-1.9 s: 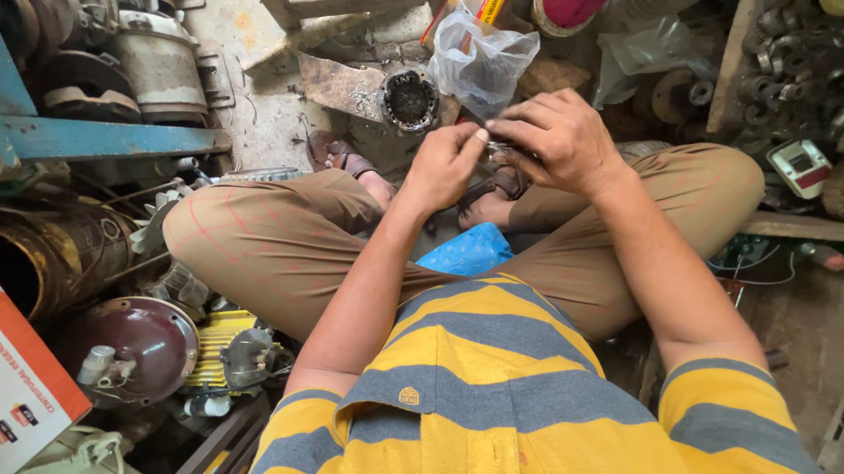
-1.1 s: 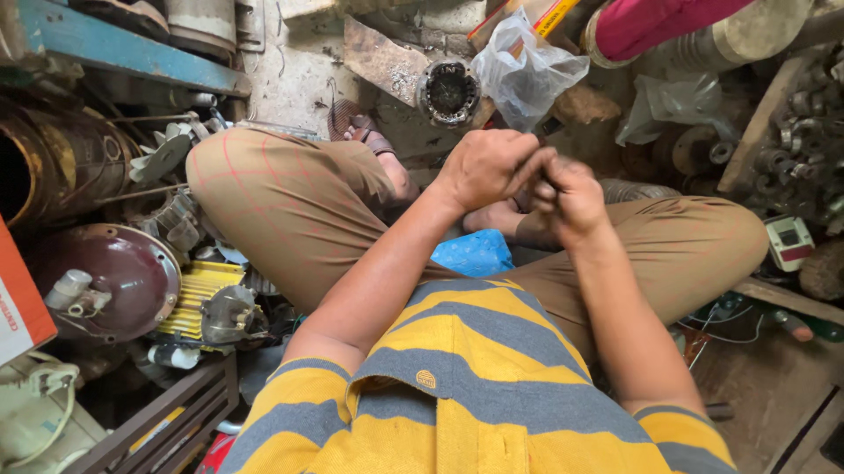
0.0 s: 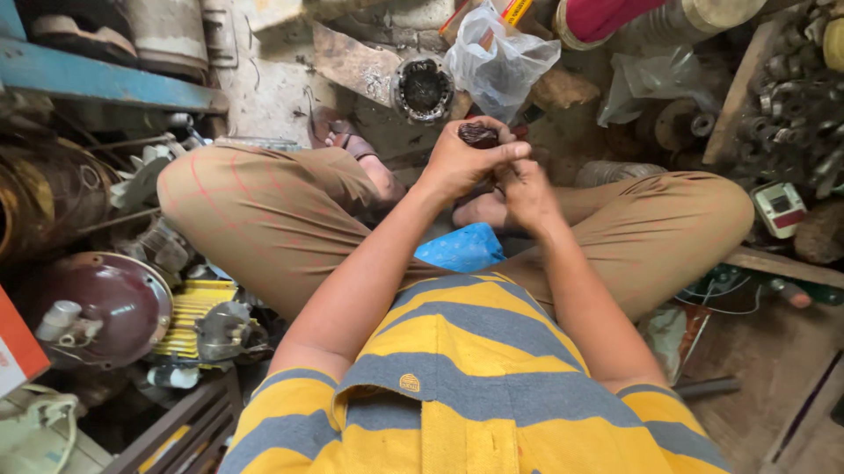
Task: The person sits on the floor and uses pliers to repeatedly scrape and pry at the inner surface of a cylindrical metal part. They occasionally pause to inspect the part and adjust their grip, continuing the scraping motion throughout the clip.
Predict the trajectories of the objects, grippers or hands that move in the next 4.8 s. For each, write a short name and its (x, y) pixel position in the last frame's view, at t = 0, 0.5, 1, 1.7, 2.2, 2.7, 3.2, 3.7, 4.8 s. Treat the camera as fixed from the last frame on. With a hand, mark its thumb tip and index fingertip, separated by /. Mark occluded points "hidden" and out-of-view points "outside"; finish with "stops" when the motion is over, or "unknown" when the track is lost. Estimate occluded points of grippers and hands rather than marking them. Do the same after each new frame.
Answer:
dark copper wire bundle: (479, 134) (536, 206) (543, 191) (551, 173) (522, 140) (537, 190) (536, 204) (542, 162) hidden
left hand: (525, 154)/(512, 142) (547, 263)/(536, 237) (547, 237)/(533, 193) (537, 184)/(526, 195) (510, 151)/(511, 184) (523, 182)/(500, 210) (524, 213)/(523, 233) (523, 192)/(518, 202) (516, 171)/(513, 152)
right hand: (501, 161)/(495, 142) (516, 202)/(522, 187) (558, 160)/(564, 175) (566, 136)/(575, 161) (568, 151)/(527, 126) (526, 183)/(525, 152) (540, 192)/(539, 184) (542, 174)/(544, 169) (548, 175)/(541, 166)

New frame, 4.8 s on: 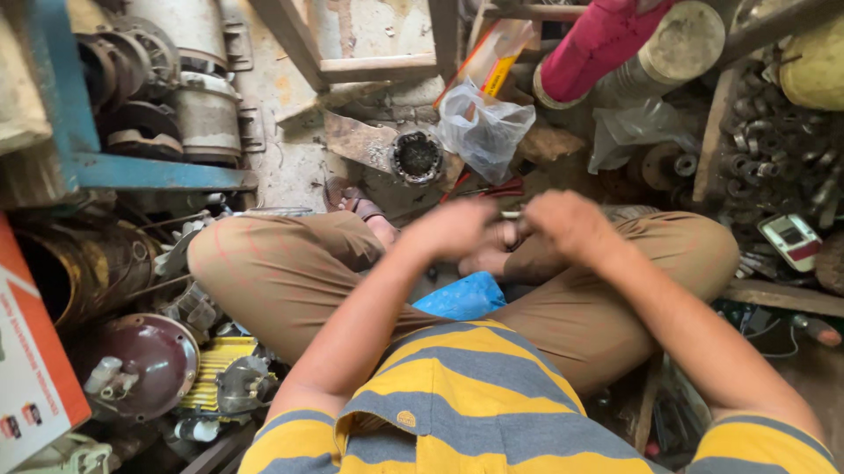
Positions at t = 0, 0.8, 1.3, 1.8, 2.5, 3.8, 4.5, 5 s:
dark copper wire bundle: hidden (472, 141) (488, 155) (501, 156) hidden hidden hidden hidden
translucent plastic bag: (483, 129) (477, 147) (492, 159) (521, 158) (602, 176) stops
cylindrical metal motor stator: (417, 157) (417, 157) (417, 157) (417, 157) (422, 166) (433, 169) stops
red-handled screwdriver: (497, 189) (497, 189) (497, 189) (497, 189) (497, 189) (481, 188) (483, 194) (478, 197)
left hand: (506, 224)/(504, 206) (450, 150)/(460, 119) (449, 156)/(469, 123) (474, 158)/(498, 123) (415, 156)/(408, 132) (421, 135)/(413, 139) (417, 150)/(412, 154) (420, 150)/(413, 154)
right hand: (540, 225)/(533, 217) (469, 146)/(463, 133) (519, 186)/(513, 147) (568, 168)/(575, 148) (530, 210)/(533, 196) (486, 192)/(486, 187) (480, 192)/(489, 198) (476, 193)/(490, 207)

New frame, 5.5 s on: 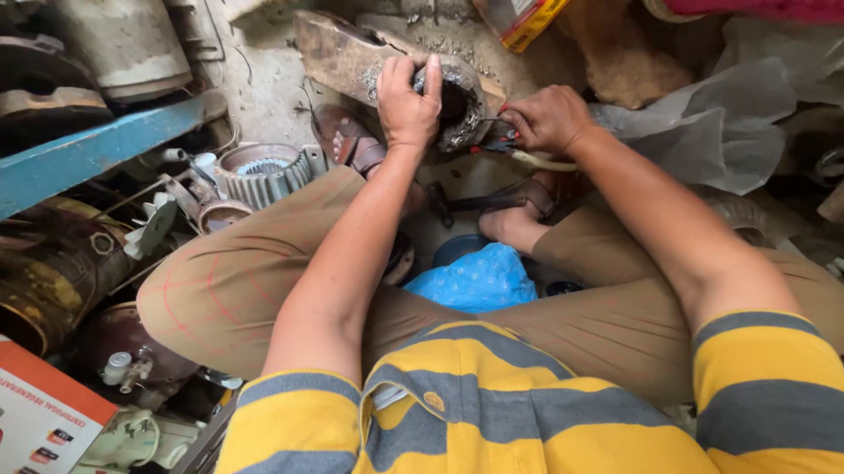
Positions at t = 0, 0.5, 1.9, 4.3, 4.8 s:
cylindrical metal motor stator: (451, 103) (463, 98) (465, 91) hidden hidden
red-handled screwdriver: (508, 122) (518, 128) (535, 105) (498, 151) (492, 149)
left hand: (436, 59)/(423, 63) (451, 48)/(437, 50) (456, 42)/(445, 41) unknown
right hand: (507, 119)/(510, 118) (507, 114)/(518, 124) (531, 99)/(538, 93) (490, 165)/(497, 141) (492, 164)/(500, 139)

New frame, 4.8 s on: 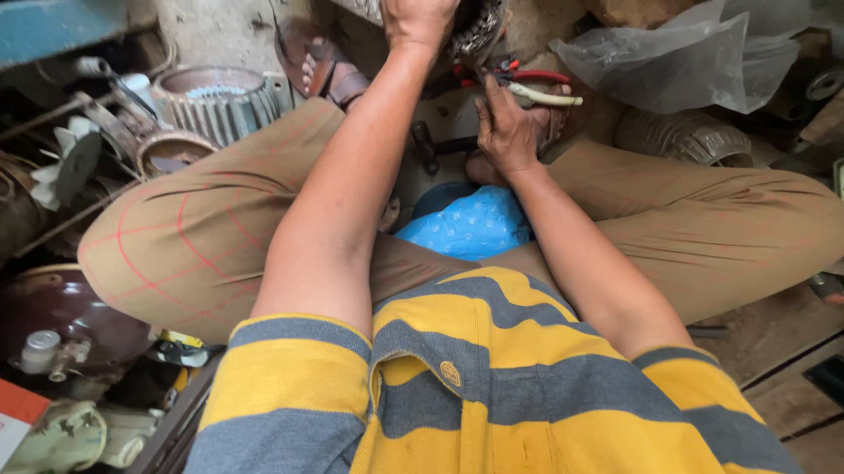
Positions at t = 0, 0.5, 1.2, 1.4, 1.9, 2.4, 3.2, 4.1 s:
cylindrical metal motor stator: hidden outside outside outside (407, 25) (463, 12) (448, 7) (462, 28)
red-handled screwdriver: (485, 79) (530, 63) (544, 59) stops
dark-handled hammer: (442, 146) (442, 146) (458, 128) (500, 128) (502, 130) (540, 91) (678, 83) (517, 36)
right hand: (480, 100)/(490, 71) (508, 91)/(515, 80) (468, 108)/(472, 104) (516, 129)/(526, 115) (522, 148)/(530, 129) (543, 122)/(563, 106) (608, 132)/(589, 93) (530, 57)/(535, 46)

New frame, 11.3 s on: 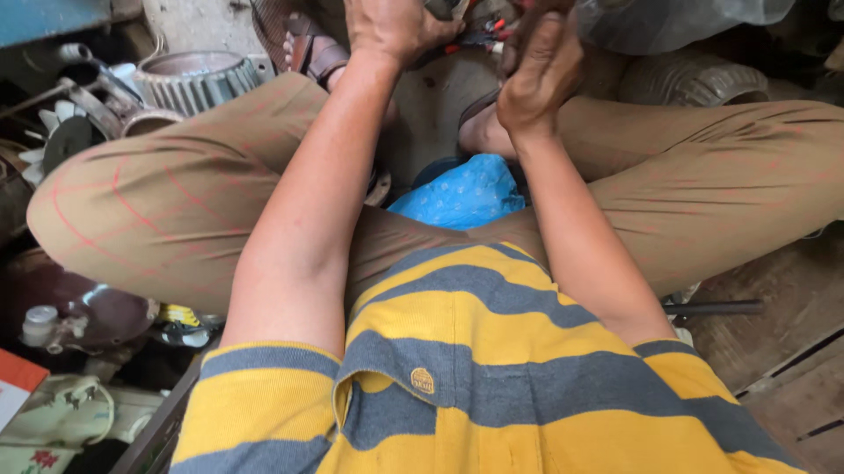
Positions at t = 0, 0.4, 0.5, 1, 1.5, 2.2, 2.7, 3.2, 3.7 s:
cylindrical metal motor stator: (444, 8) outside outside outside outside outside outside outside outside
dark-handled hammer: (543, 13) outside outside outside (637, 46) outside (481, 65) (418, 107) hidden
left hand: (459, 29)/(414, 10) (424, 41)/outside (426, 39)/outside (422, 23)/outside (445, 19)/outside (426, 22)/outside outside (428, 18)/outside outside
right hand: (513, 26)/(516, 7) outside outside outside (512, 35)/(518, 24) (570, 12)/outside (490, 37)/outside (459, 128)/(452, 113) (444, 110)/(450, 106)

